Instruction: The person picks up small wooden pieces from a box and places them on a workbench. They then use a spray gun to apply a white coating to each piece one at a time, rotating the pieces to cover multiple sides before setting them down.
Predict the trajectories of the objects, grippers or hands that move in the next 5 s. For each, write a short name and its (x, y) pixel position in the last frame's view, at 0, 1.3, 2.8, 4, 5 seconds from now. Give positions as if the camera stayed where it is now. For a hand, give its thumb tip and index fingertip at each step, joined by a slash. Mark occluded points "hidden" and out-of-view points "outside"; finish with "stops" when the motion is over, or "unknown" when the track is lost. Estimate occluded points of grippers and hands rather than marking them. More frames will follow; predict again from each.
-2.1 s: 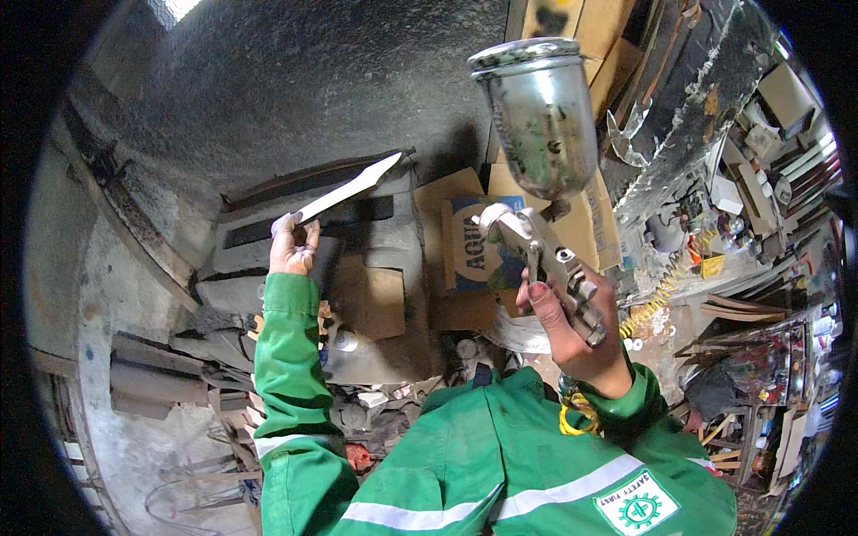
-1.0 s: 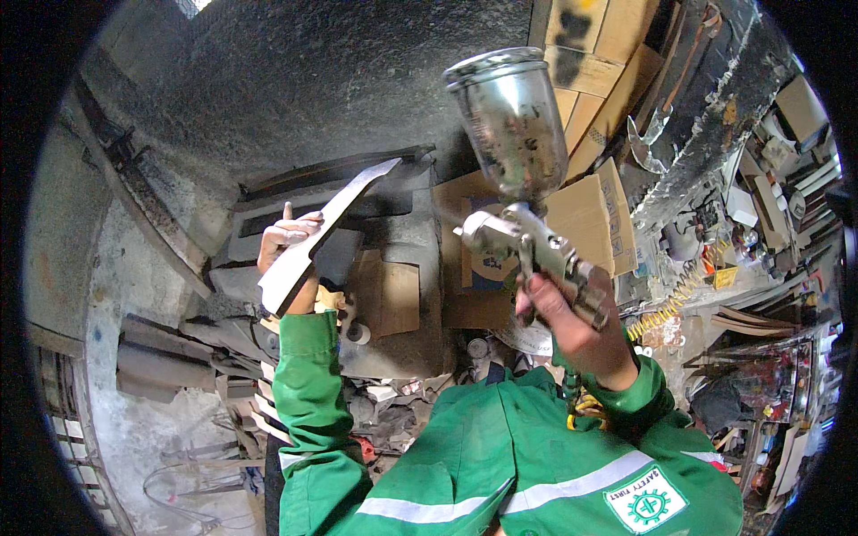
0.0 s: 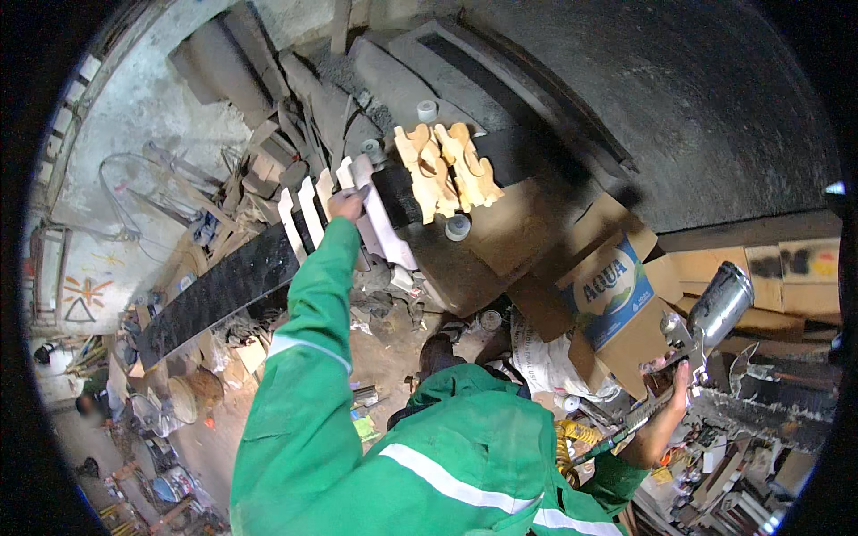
metal spray gun with cup: (694, 346) (685, 348) (693, 363) (713, 381) (698, 369)
long flat wooden strip: (381, 217) (386, 202) (384, 201) hidden (457, 231)
forked wooden bracket: (418, 174) (418, 174) (418, 174) (456, 152) (603, 125)
left hand: (366, 187)/(361, 195) (386, 184)/(368, 189) (415, 238)/(419, 247) (420, 186)/(415, 162) (544, 136)/(536, 121)
right hand: (686, 368)/(674, 354) (672, 375)/(660, 362) (680, 388)/(668, 373) (699, 408)/(687, 388) (646, 443)/(659, 409)

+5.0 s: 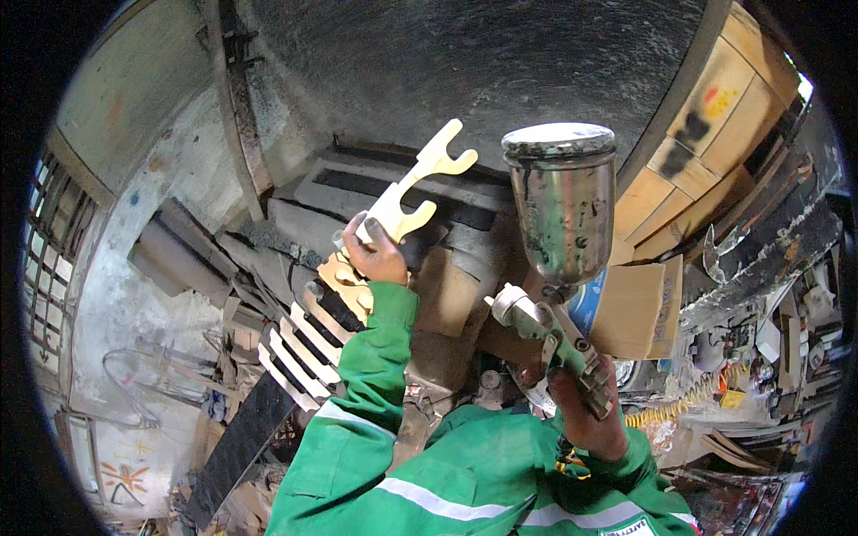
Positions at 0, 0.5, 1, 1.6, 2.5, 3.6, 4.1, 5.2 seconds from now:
metal spray gun with cup: (556, 295) (610, 274) (594, 244) (608, 236) (630, 279) (600, 284) (606, 264) (601, 258)
forked wooden bracket: (409, 185) (371, 177) (393, 172) (404, 184) (399, 194) (423, 201) (443, 186) (545, 252)
left hand: (368, 222)/(363, 216) (365, 227)/(375, 220) (363, 217)/(373, 203) (359, 216)/(371, 204) (355, 198)/(366, 194) (396, 206)/(392, 194) (406, 220)/(409, 202) (537, 222)/(537, 198)
right hand: (551, 383)/(546, 349) (615, 343)/(590, 321) (568, 345)/(600, 304) (587, 314)/(601, 288) (603, 369)/(625, 333) (585, 373)/(597, 332) (590, 334)/(596, 309) (563, 307)/(575, 288)

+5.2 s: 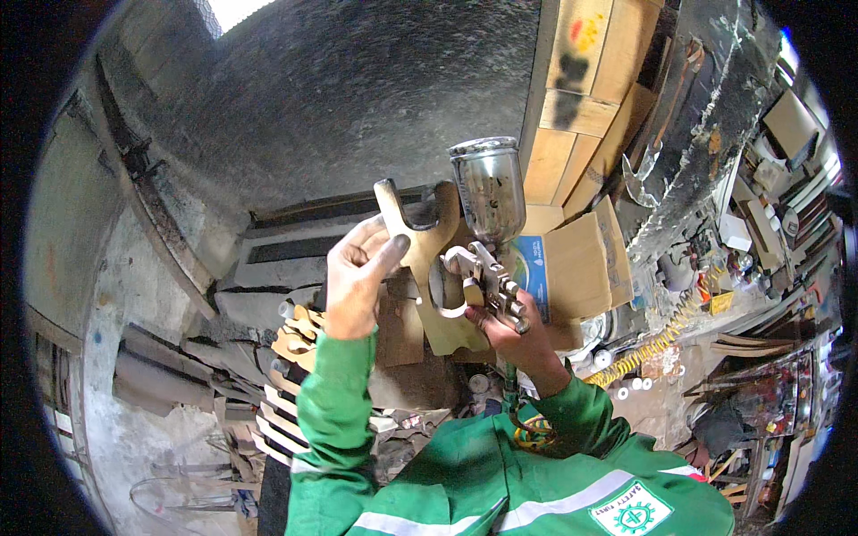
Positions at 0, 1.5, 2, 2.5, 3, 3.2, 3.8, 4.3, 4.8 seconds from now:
metal spray gun with cup: (491, 249) (442, 235) (442, 232) (465, 234) (508, 215) (458, 229) (451, 226) (475, 242) (469, 229)
forked wooden bracket: (429, 268) (314, 218) (312, 222) (281, 226) (290, 236) (320, 227) (302, 277) (296, 490) (305, 480)
left hand: (400, 248)/(398, 223) (309, 228)/(296, 237) (298, 242)/(283, 243) (252, 266)/(233, 273) (286, 282)/(291, 277) (319, 269)/(329, 265) (295, 321)/(300, 317) (266, 481)/(268, 486) (274, 473)/(277, 479)
right hand: (471, 311)/(476, 288) (433, 318)/(443, 293) (434, 295)/(438, 279) (478, 304)/(472, 292) (504, 291)/(500, 265) (459, 319)/(468, 292) (452, 318)/(447, 281) (499, 257)/(479, 262) (488, 251)/(490, 243)

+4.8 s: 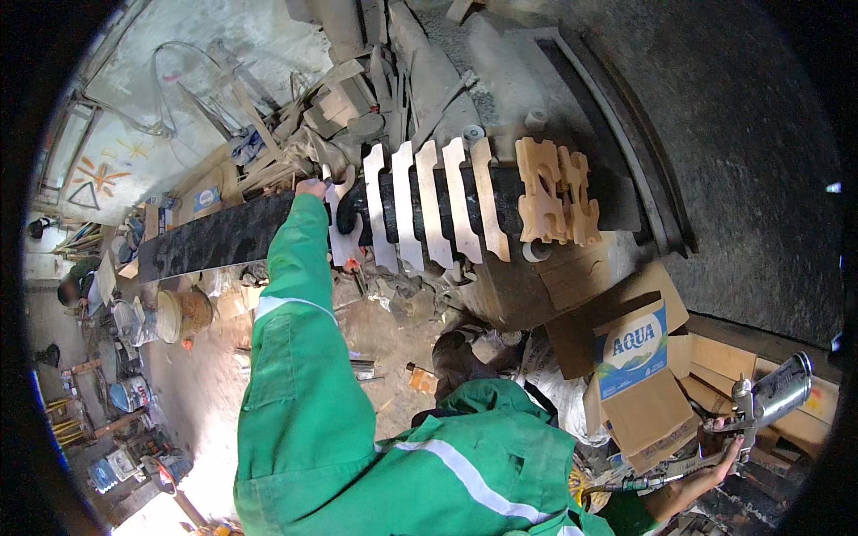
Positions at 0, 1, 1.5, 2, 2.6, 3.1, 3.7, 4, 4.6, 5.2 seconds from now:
metal spray gun with cup: (745, 415) (726, 440) (713, 461) (739, 439) (736, 452) (739, 456) (748, 454) (748, 451) (741, 483) (730, 490)
forked wooden bracket: (341, 218) (358, 218) stops
forked wooden bracket: (536, 192) (538, 197) (546, 180) (574, 364) (558, 377) (724, 251) (729, 270) (733, 278) (725, 260) (734, 278)
left hand: (329, 182)/(321, 187) (535, 173)/(535, 140) (543, 150)/(557, 124) (570, 350)/(596, 310) (567, 351)/(570, 326) (690, 227)/(696, 237) (703, 239)/(706, 248) (704, 248)/(707, 255) (705, 213)/(705, 219) (697, 282)/(702, 268)
right hand: (738, 443)/(732, 425) (705, 465)/(707, 447) (703, 478)/(700, 460) (727, 459)/(724, 438) (722, 470)/(720, 449) (704, 470)/(723, 463) (728, 464)/(724, 460) (726, 465)/(722, 458) (716, 499)/(721, 487) (701, 505)/(711, 488)

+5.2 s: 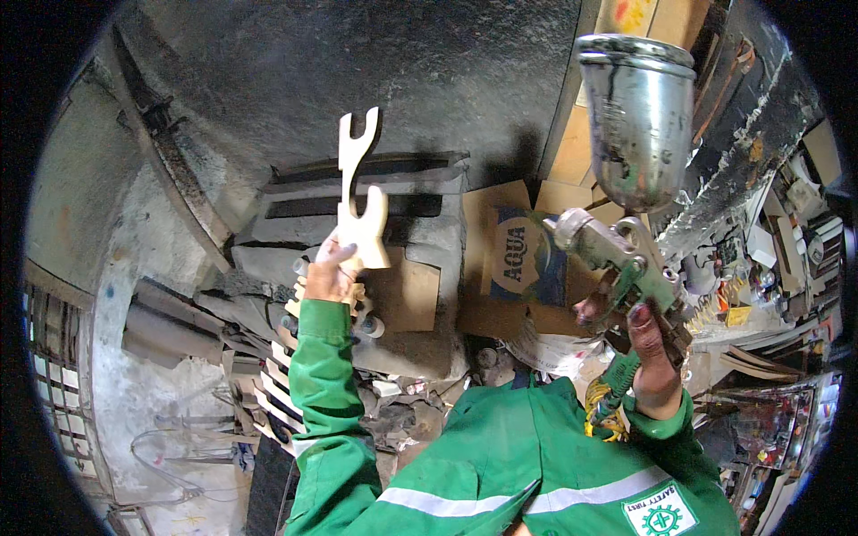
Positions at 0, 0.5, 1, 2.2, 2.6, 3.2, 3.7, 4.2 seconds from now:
metal spray gun with cup: (630, 230) (575, 259) (606, 229) (538, 210) (557, 247) (502, 240) (530, 207) (471, 221)
forked wooden bracket: (357, 194) (375, 217) (367, 202) (467, 211) (400, 201) (311, 178) (335, 174) (352, 174)
left hand: (351, 241)/(353, 225) (357, 239)/(351, 241) (351, 247)/(348, 235) (446, 228)/(425, 190) (377, 201)/(373, 177) (301, 229)/(283, 247) (325, 198)/(306, 209) (352, 181)/(333, 193)
right hand: (614, 306)/(595, 278) (576, 351)/(574, 323) (593, 296)/(586, 289) (504, 267)/(513, 236) (551, 286)/(534, 289) (522, 346)/(539, 292) (507, 303)/(522, 267) (461, 296)/(469, 278)

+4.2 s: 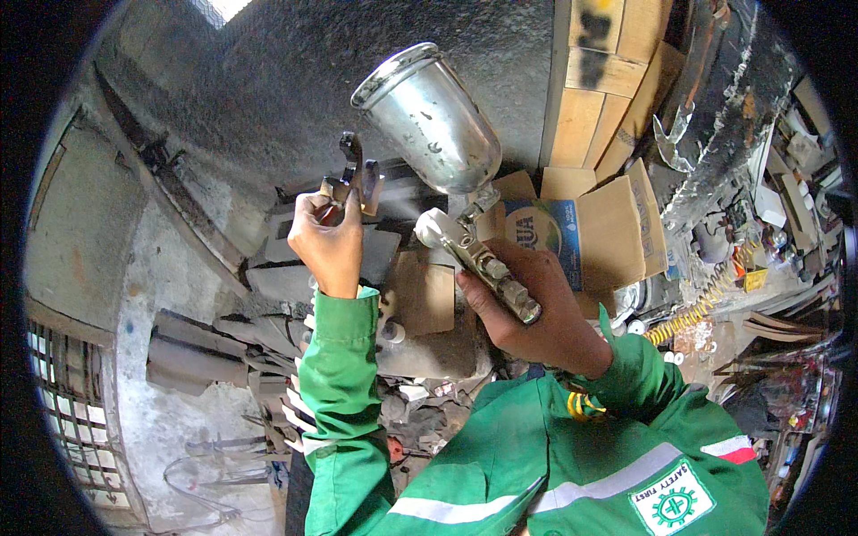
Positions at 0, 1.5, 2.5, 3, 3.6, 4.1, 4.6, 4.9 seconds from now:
metal spray gun with cup: (463, 214) (484, 199) (549, 213) (534, 221) (479, 351) (448, 363) (434, 370) (532, 354)
forked wooden bracket: (349, 185) (373, 177) outside outside (325, 473) (330, 466) (305, 470) (305, 470)
left hand: (349, 192)/(332, 206) (364, 220)/(375, 217) outside outside (297, 467)/(300, 475) (302, 461)/(307, 468) (320, 423)/(317, 418) (363, 336)/(348, 315)
right hand: (462, 288)/(468, 270) (501, 289)/(506, 262) (550, 208)/(535, 194) (525, 222)/(507, 211) (482, 379)/(490, 346) (450, 396)/(464, 358) (444, 408)/(445, 382) (533, 395)/(529, 367)

